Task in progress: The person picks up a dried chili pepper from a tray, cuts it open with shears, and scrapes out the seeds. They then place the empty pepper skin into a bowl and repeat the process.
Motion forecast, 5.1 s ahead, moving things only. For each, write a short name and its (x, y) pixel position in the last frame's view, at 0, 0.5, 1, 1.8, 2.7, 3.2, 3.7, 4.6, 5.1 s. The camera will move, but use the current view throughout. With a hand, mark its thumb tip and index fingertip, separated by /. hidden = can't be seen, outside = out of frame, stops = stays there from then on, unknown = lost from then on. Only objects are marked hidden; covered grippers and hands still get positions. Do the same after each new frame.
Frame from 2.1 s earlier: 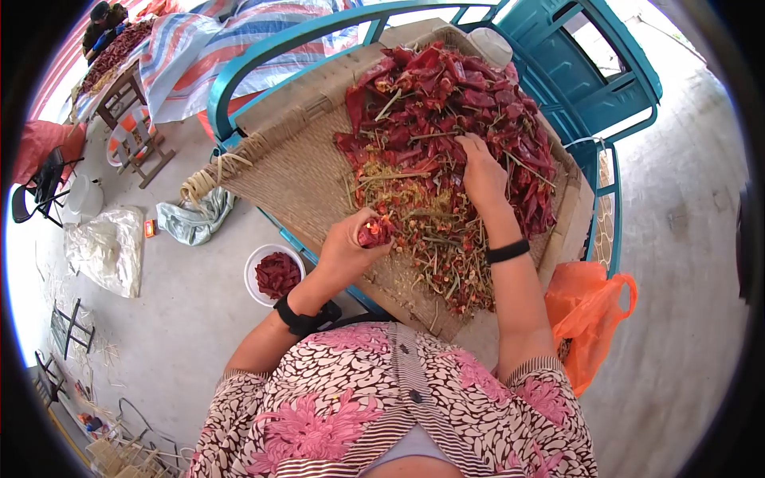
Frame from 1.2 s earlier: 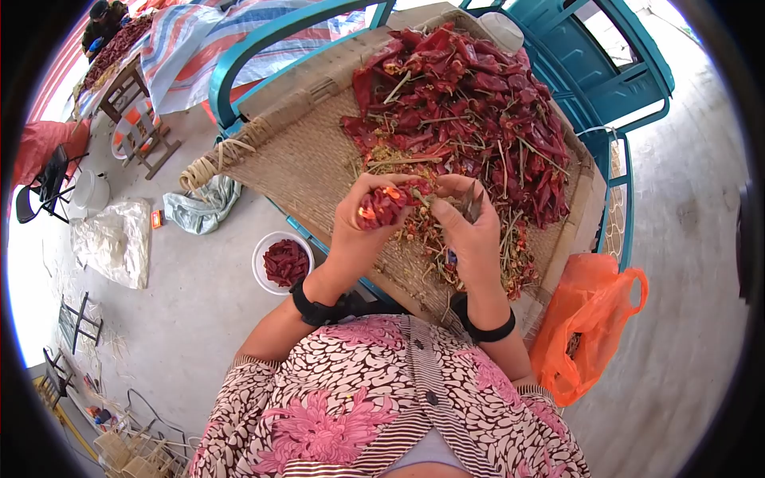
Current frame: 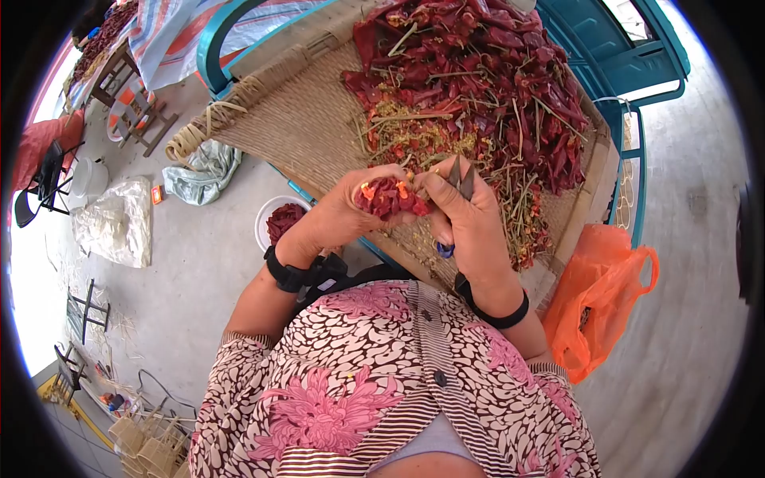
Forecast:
small shears with blue handle: (458, 191) (469, 191) (479, 191) hidden hidden (501, 200) (489, 192) (456, 193) (457, 199)
bunch of dried red chili skins: (386, 197) (384, 186) (388, 200) (385, 184) (382, 187) (434, 232) (411, 218) (379, 177) (368, 185)
dried red chili pepper: hidden hidden hidden hidden (536, 152) (472, 187) (436, 186) (407, 192) (397, 198)
left hand: (415, 227)/(410, 199) (422, 214)/(413, 195) (418, 234)/(414, 205) (419, 199)/(409, 190) (416, 204)/(405, 193) (443, 219)/(457, 205) (421, 232)/(425, 208) (409, 213)/(404, 188) (389, 226)/(400, 194)
right hand: (434, 174)/(430, 185) (429, 174)/(430, 179) (470, 166)/(460, 182) (536, 144)/(535, 142) (543, 161)/(545, 160) (488, 179)/(481, 180) (454, 187)/(451, 173) (445, 169)/(437, 175) (465, 160)/(450, 164)

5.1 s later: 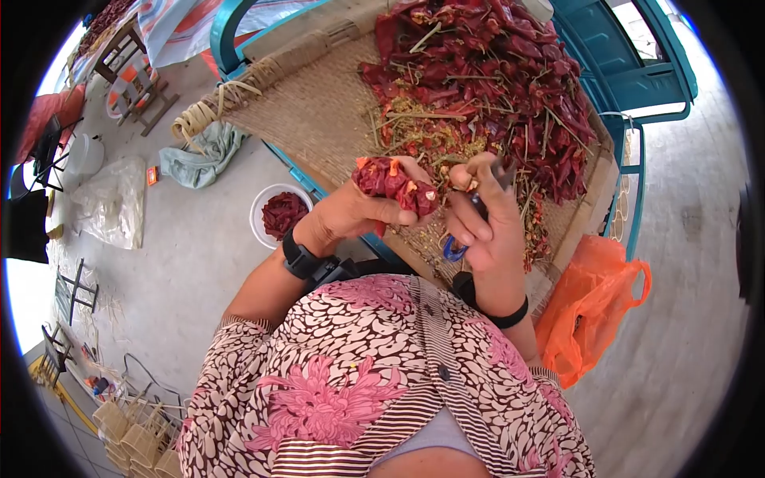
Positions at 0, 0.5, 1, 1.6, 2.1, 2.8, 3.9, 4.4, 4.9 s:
small shears with blue handle: (478, 203) (485, 210) (493, 209) (486, 146) (460, 100) (468, 155) (427, 125) (432, 130) (452, 135)
bunch of dried red chili skins: (385, 180) (262, 211) (276, 220) hidden hidden hidden hidden hidden hidden
bunch of dried red chili skins: hidden hidden hidden hidden hidden (412, 143) (370, 128) (381, 142) (385, 143)
left hand: (408, 224)/(420, 193) (280, 242)/(289, 209) (264, 228)/(243, 208) (346, 162)/(366, 141) (383, 155)/(388, 141) (414, 156)/(414, 138) (388, 127)/(381, 89) (394, 144)/(390, 105) (407, 148)/(410, 139)
right hand: (490, 166)/(474, 168) (477, 208)/(478, 192) (476, 200)/(473, 192) (476, 144)/(483, 134) (459, 108)/(464, 97) (442, 154)/(437, 149) (401, 125)/(400, 113) (400, 123)/(406, 111) (423, 118)/(420, 119)

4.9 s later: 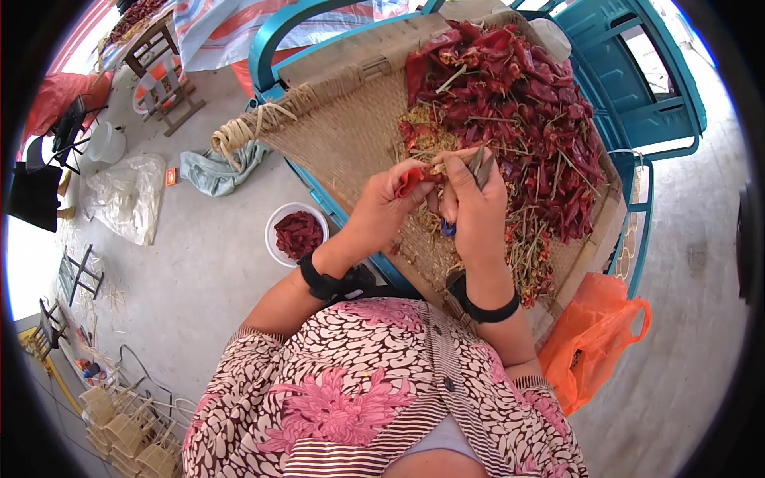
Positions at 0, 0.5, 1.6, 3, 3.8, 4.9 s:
small shears with blue handle: (472, 179) (509, 176) (537, 280) (537, 185) (554, 237) (555, 192)
bunch of dried red chili skins: (411, 180) (374, 165) (415, 228) (438, 210) (431, 197) (435, 210)
left hand: (431, 187)/(434, 178) (398, 170)/(400, 158) (428, 248)/(428, 236) (452, 220)/(451, 208) (461, 213)/(456, 200) (455, 225)/(450, 212)
right hand: (448, 162)/(445, 162) (487, 165)/(496, 165) (528, 271)/(520, 262) (535, 189)/(540, 182) (551, 212)/(543, 203) (547, 196)/(557, 191)

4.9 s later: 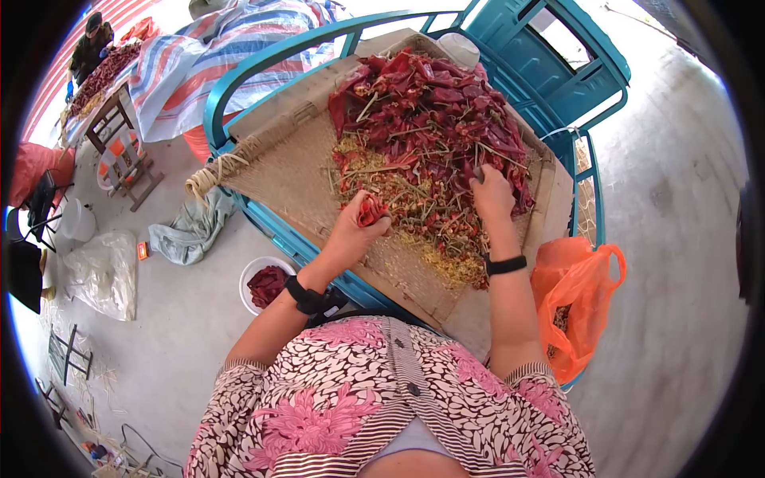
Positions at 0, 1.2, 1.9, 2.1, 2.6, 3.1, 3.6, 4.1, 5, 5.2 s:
small shears with blue handle: (479, 174) (402, 137) (407, 192) (393, 208) (409, 181) (373, 190) (359, 188) (354, 192) (379, 202) (377, 205)
bunch of dried red chili skins: (371, 212) (339, 191) (338, 190) (343, 194) (337, 196) (325, 191) (321, 195) (325, 204) (332, 207) (332, 209)
left hand: (390, 220)/(383, 210) (362, 193)/(347, 180) (365, 193)/(356, 169) (372, 197)/(365, 170) (359, 200)/(348, 180) (341, 193)/(331, 172) (330, 193)/(325, 172) (339, 202)/(333, 186) (345, 205)/(348, 190) (349, 206)/(352, 193)
right hand: (472, 180)/(482, 173) (401, 142)/(402, 130) (387, 168)/(382, 167) (380, 181)/(373, 182) (375, 179)/(381, 175) (363, 198)/(374, 177) (357, 198)/(365, 184) (352, 200)/(353, 205) (367, 211)/(376, 204) (366, 211)/(373, 208)

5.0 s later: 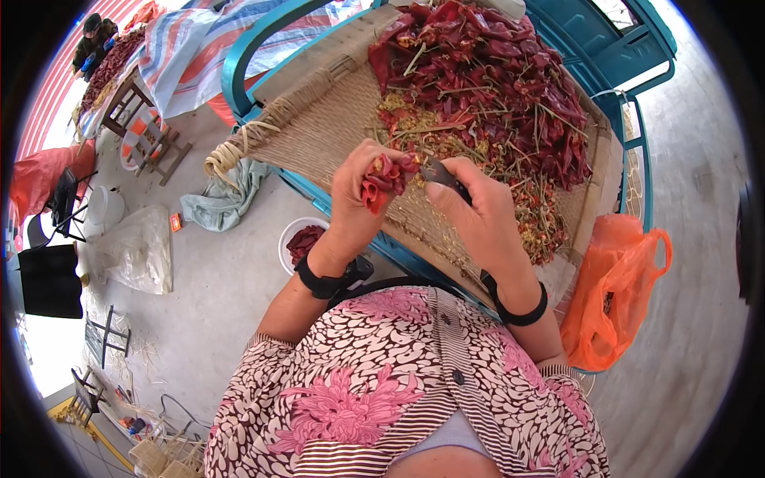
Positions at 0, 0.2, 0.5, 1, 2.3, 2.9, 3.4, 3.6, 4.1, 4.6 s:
small shears with blue handle: (443, 178) (440, 181) (450, 200) (509, 192) (502, 45) (483, 126) (434, 176) (454, 175) (469, 173) (519, 140)
bunch of dried red chili skins: (384, 180) (384, 184) (380, 173) (403, 177) (402, 174) (418, 160) (397, 156) (406, 159) (403, 172) (412, 182)
left hand: (399, 177)/(404, 161) (404, 179)/(409, 165) (416, 179)/(411, 169) (417, 181)/(414, 178) (427, 180)/(405, 170) (441, 161)/(422, 141) (426, 162)/(409, 147) (430, 174)/(425, 163) (425, 199)/(422, 180) (434, 200)/(429, 181)
right hand: (430, 190)/(437, 178) (429, 189)/(434, 183) (454, 174)/(437, 195) (502, 147)/(489, 155) (498, 46)/(506, 42) (453, 126)/(454, 129) (439, 167)/(436, 155) (442, 163)/(449, 159) (458, 159)/(447, 162) (505, 139)/(516, 136)

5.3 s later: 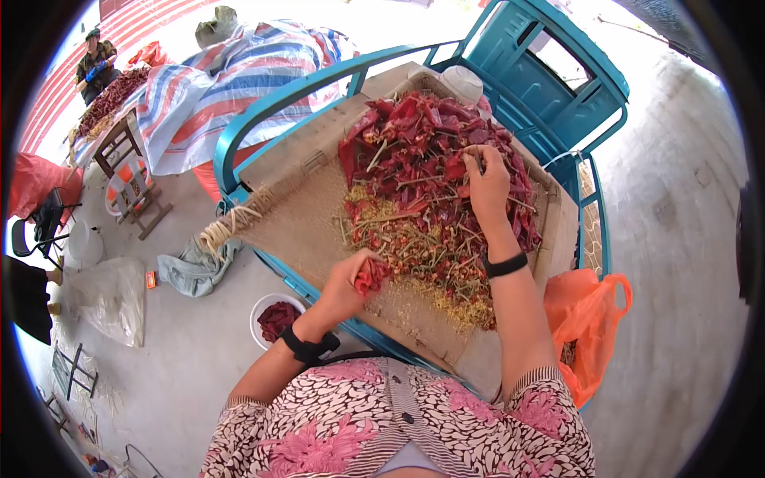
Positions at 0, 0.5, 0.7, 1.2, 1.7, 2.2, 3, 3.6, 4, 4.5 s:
small shears with blue handle: (480, 163) (432, 236) (428, 248) (419, 257) (410, 271) (460, 254) (484, 196) (456, 241) (457, 241) (476, 246)
bunch of dried red chili skins: (369, 276) (382, 258) (375, 255) (372, 252) (361, 256) (366, 254) (365, 253) (383, 255) (386, 269) (382, 263)
dried red chili pepper: hidden hidden hidden hidden hidden hidden (451, 187) (416, 256) (412, 256) (390, 236)
left hand: (383, 286)/(382, 266) (398, 264)/(394, 243) (389, 264)/(381, 243) (394, 267)/(387, 259) (380, 286)/(386, 255) (393, 268)/(389, 245) (389, 266)/(381, 251) (408, 274)/(410, 244) (405, 299)/(413, 269) (388, 273)/(385, 248)
right hand: (465, 159)/(470, 153) (409, 228)/(412, 228) (403, 242)/(407, 237) (396, 251)/(402, 245) (411, 245)/(403, 244) (449, 255)/(463, 251) (471, 188)/(474, 186) (449, 218)/(438, 222) (445, 225)/(434, 215) (458, 233)/(458, 227)

